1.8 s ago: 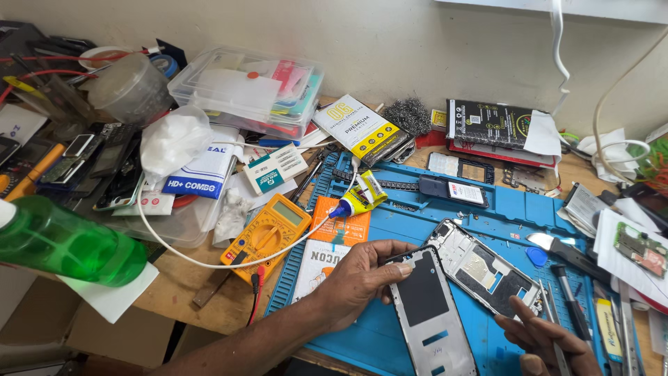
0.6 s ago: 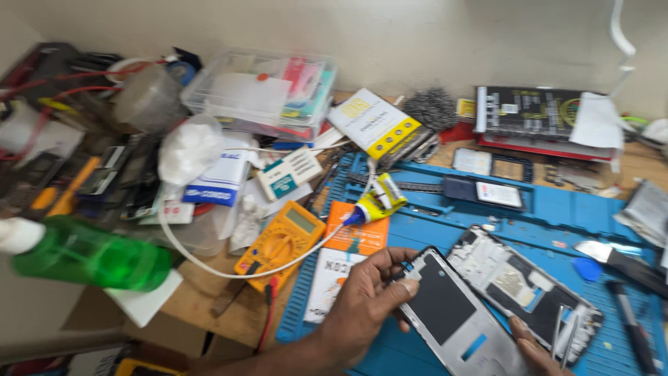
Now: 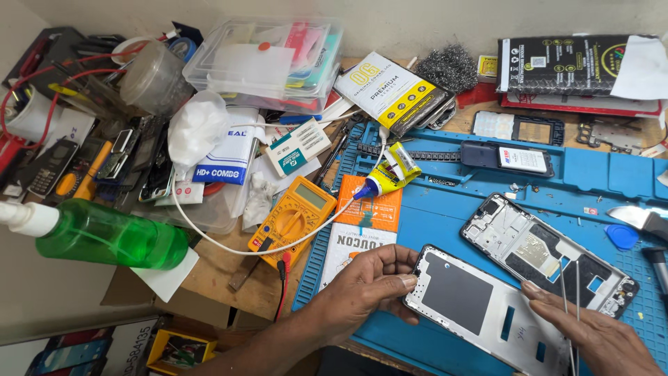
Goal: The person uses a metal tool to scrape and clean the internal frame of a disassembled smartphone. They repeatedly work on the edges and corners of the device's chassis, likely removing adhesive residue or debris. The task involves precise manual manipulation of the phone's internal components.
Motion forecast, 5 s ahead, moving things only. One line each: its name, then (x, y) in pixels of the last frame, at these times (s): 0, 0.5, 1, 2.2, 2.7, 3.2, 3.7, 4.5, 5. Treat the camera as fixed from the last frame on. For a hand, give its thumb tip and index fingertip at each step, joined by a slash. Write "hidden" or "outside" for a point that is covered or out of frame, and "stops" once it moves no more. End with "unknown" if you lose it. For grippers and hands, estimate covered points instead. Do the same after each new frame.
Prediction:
smartphone chassis frame: (488, 315) (490, 313) (490, 315) (512, 311) (471, 299) (487, 338) (438, 358) (443, 341) (441, 342)
metal tweezers: (572, 319) (574, 318) (570, 320) (626, 341) (604, 346) (577, 352) outside outside outside
left hand: (413, 278)/(427, 268) (416, 282)/(427, 270) (416, 278)/(428, 269) (433, 275)/(449, 254) (396, 240)/(434, 216) (405, 250)/(462, 244) (483, 317)/(497, 289) outside/(493, 344) outside/(489, 351)
right hand: (541, 365)/(530, 299) (538, 359)/(531, 302) (544, 363)/(535, 304) (538, 365)/(582, 321) outside/(488, 343) (543, 343)/(540, 298) outside/(658, 362) outside outside

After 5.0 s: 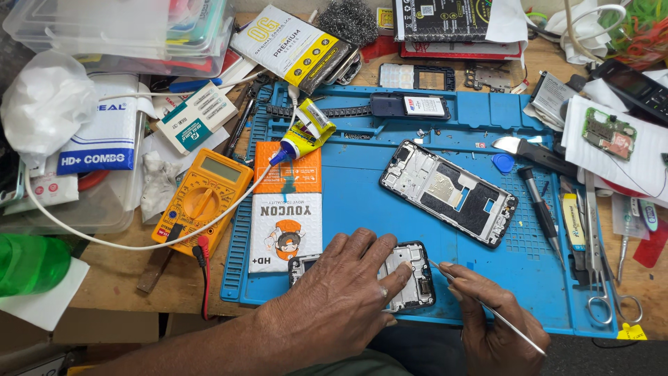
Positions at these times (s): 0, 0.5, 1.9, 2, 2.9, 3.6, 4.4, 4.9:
smartphone chassis frame: (363, 276) (362, 276) (363, 278) (363, 278) (367, 284) (375, 297) stops
metal tweezers: (491, 310) (476, 312) (479, 306) (479, 307) (520, 280) (514, 267) (531, 297) (517, 303)
left hand: (384, 326)/(402, 270) (381, 314)/(399, 270) (386, 322)/(395, 276) (386, 322)/(395, 276) (395, 322)/(390, 262) (418, 276)/(407, 255) (426, 266)/(426, 253) (429, 272)/(429, 260)
right hand: (456, 285)/(461, 281) (449, 291)/(449, 286) (448, 284)/(454, 276) (448, 284)/(454, 276) (483, 262)/(492, 260) (472, 254)/(484, 249) (485, 278)/(501, 268) (478, 287)/(490, 279)

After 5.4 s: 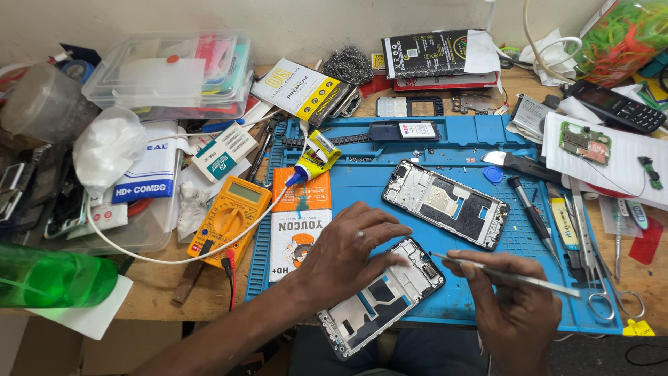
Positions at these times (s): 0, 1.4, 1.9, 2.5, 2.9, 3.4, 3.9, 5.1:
metal tweezers: (505, 275) (466, 250) (461, 260) stops
left hand: (408, 267)/(411, 232) (376, 330)/(395, 263) (381, 331)/(398, 249) stops
right hand: (468, 267)/(481, 257) (434, 252)/(454, 221) (433, 257)/(450, 228) (434, 254)/(454, 227) (438, 254)/(458, 226) (436, 255)/(454, 227) stops

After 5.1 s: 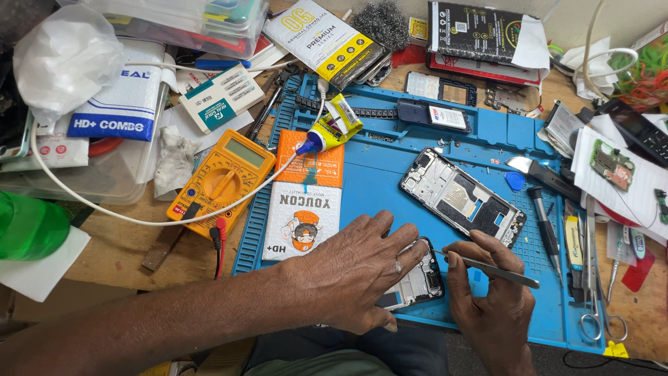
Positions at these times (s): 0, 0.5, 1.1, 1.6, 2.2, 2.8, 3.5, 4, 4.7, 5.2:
smartphone chassis frame: (377, 281) (377, 281) (377, 281) (376, 282) (383, 287) (343, 261) (333, 259) (372, 267) (345, 260) (346, 254)
metal tweezers: (486, 268) (487, 269) (485, 266) (510, 263) (534, 265) (507, 247) (492, 245) (516, 249) (468, 271) (460, 263)
left hand: (384, 333)/(414, 245) (385, 333)/(417, 245) (387, 332)/(415, 245) (385, 334)/(421, 250) (393, 323)/(421, 261) (305, 235)/(367, 206) (298, 234)/(351, 208) (366, 258)/(395, 198) (358, 300)/(387, 238) (361, 295)/(386, 238)
right hand: (453, 259)/(481, 236) (454, 260)/(482, 237) (453, 259)/(479, 236) (468, 251)/(484, 239) (492, 251)/(529, 235) (490, 236)/(494, 233) (484, 236)/(509, 223) (498, 238)/(527, 227) (438, 259)/(443, 251) (430, 252)/(438, 245)

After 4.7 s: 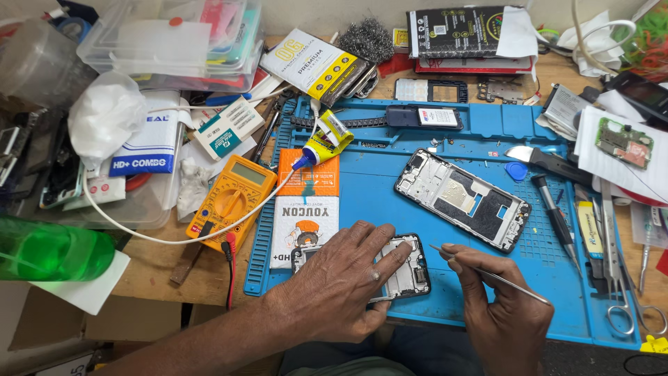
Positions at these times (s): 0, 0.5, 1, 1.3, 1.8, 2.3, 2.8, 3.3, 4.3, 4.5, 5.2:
metal tweezers: (490, 275) (480, 267) (477, 268) (485, 267) (477, 269) (483, 265) (476, 266) (477, 264) (479, 269) (477, 267) (485, 267)
right hand: (456, 263)/(461, 255) (448, 257)/(455, 249) (447, 258)/(454, 251) (448, 258)/(456, 252) (445, 260)/(453, 254) (449, 256)/(454, 252) (445, 257)/(452, 252) (444, 256)/(453, 251) (447, 257)/(454, 253) (445, 257)/(453, 253) (451, 255)/(456, 253)

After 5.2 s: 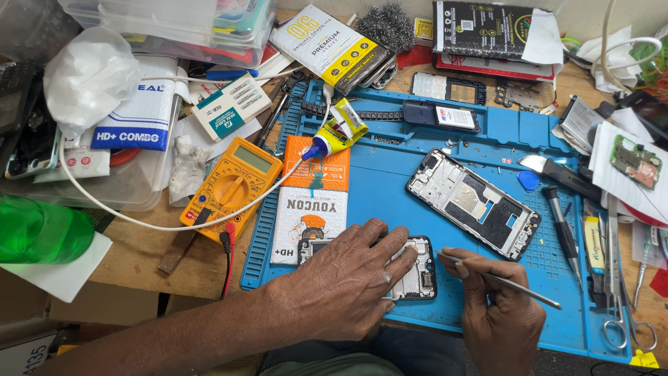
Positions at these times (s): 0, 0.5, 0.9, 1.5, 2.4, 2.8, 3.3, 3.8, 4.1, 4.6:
smartphone chassis frame: (367, 268) (367, 268) (367, 269) (367, 269) (371, 270) (388, 234) stops
metal tweezers: (498, 279) (485, 283) (489, 278) (492, 275) (522, 272) (525, 290) (507, 299) (503, 302) (497, 299) (506, 294)
left hand: (384, 310)/(406, 252) (383, 310)/(406, 252) (384, 310)/(406, 252) (384, 309)/(406, 251) (380, 309)/(408, 254) (369, 259)/(441, 266) (377, 297)/(396, 279) (379, 321)/(403, 295) (380, 327)/(409, 293) (382, 328)/(411, 294)
right hand: (463, 265)/(468, 263) (454, 269)/(463, 265) (457, 265)/(465, 262) (457, 268)/(466, 260) (479, 264)/(489, 258) (487, 290)/(489, 282) (465, 298)/(473, 294) (459, 301)/(462, 296) (462, 302)/(455, 288) (470, 296)/(477, 286)

